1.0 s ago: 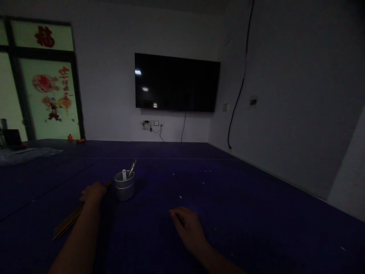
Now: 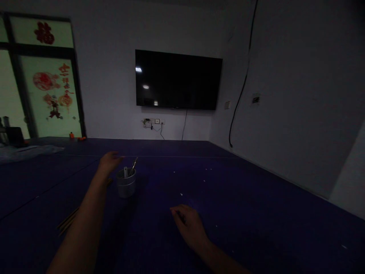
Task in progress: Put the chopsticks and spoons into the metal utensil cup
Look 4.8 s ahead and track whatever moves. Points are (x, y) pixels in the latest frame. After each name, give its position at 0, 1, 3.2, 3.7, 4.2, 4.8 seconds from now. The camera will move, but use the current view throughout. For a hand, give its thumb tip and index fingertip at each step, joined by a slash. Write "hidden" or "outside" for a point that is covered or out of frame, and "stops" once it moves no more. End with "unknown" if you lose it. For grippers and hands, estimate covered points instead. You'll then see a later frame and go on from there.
metal spoons: (133, 167) (135, 163) (102, 189) hidden hidden hidden
left hand: (122, 158)/(117, 154) (135, 171)/(135, 170) (114, 172)/(111, 172) unknown

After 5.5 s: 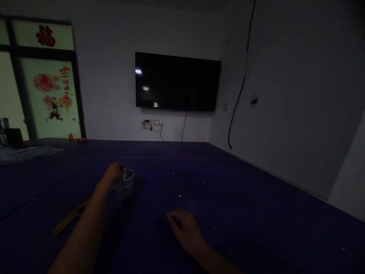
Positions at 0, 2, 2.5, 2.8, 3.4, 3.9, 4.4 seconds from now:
metal utensil cup: (125, 186) (125, 186) (125, 186) (125, 186) (128, 180) (177, 197) (199, 187)
right hand: (169, 215)/(163, 220) (168, 216)/(162, 220) (168, 217)/(162, 221) (168, 217)/(162, 220) (167, 218)/(161, 220) (169, 212)/(186, 186) (191, 190)/(208, 177)

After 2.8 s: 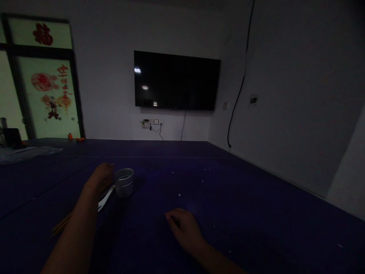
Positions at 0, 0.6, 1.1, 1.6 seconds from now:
metal utensil cup: (124, 183) (127, 179) (177, 195) (199, 186)
left hand: (116, 168)/(113, 174) (119, 175)/(120, 177) (169, 185)/(173, 187) (162, 214)/(161, 219)
right hand: (168, 215)/(162, 219) (167, 216)/(161, 219) (169, 210)/(186, 185) (190, 189)/(208, 176)

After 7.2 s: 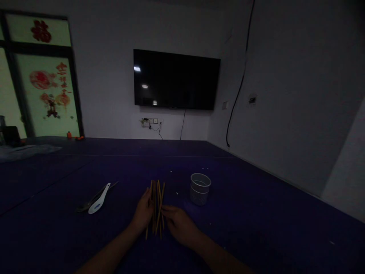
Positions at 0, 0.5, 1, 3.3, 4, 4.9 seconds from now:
metal spoons: (94, 199) (94, 199) (94, 199) (165, 206) (174, 209) (173, 209)
white ceramic spoon: (100, 200) (100, 200) (100, 200) (162, 205) (170, 204) (168, 203)
left hand: (154, 200)/(156, 188) (156, 205)/(160, 197) (157, 206)/(164, 199) (168, 193)/(168, 197) (173, 200)/(174, 199) (171, 210)/(175, 206)
right hand: (168, 222)/(150, 216) (167, 220)/(155, 210) (168, 219)/(157, 211) (165, 220)/(157, 204) (169, 218)/(165, 199) (170, 216)/(165, 213)

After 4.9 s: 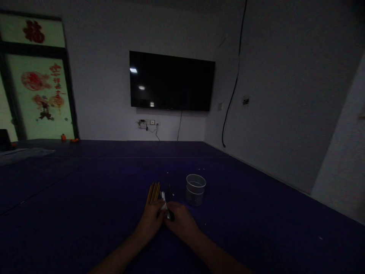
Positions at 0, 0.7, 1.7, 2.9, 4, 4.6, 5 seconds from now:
metal spoons: (168, 210) (168, 208) (162, 197) (167, 211) (167, 214) (166, 204) (166, 204)
left hand: (168, 211)/(171, 207) (157, 207)/(162, 201) (160, 217)/(166, 204) (159, 219)/(166, 206) (159, 218)/(164, 203) (158, 217)/(164, 201) (160, 220)/(165, 199)
right hand: (167, 217)/(162, 214) (166, 216)/(164, 214) (168, 214)/(159, 211) (174, 205)/(169, 208) (168, 219)/(167, 219) (172, 213)/(166, 217) (170, 210)/(165, 216)

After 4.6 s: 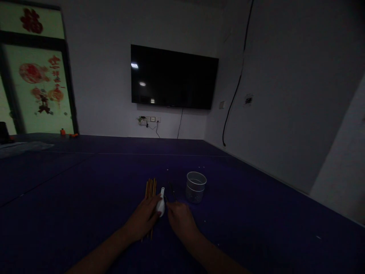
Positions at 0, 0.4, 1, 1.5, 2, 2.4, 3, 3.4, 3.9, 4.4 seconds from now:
right hand: (171, 209)/(165, 213) (169, 206)/(164, 212) (169, 208)/(164, 212) (169, 212)/(165, 216) (170, 219)/(164, 217) (169, 212)/(163, 212) (168, 212)/(162, 212) (167, 208)/(163, 208) (176, 209)/(167, 205) (175, 206)/(167, 206)

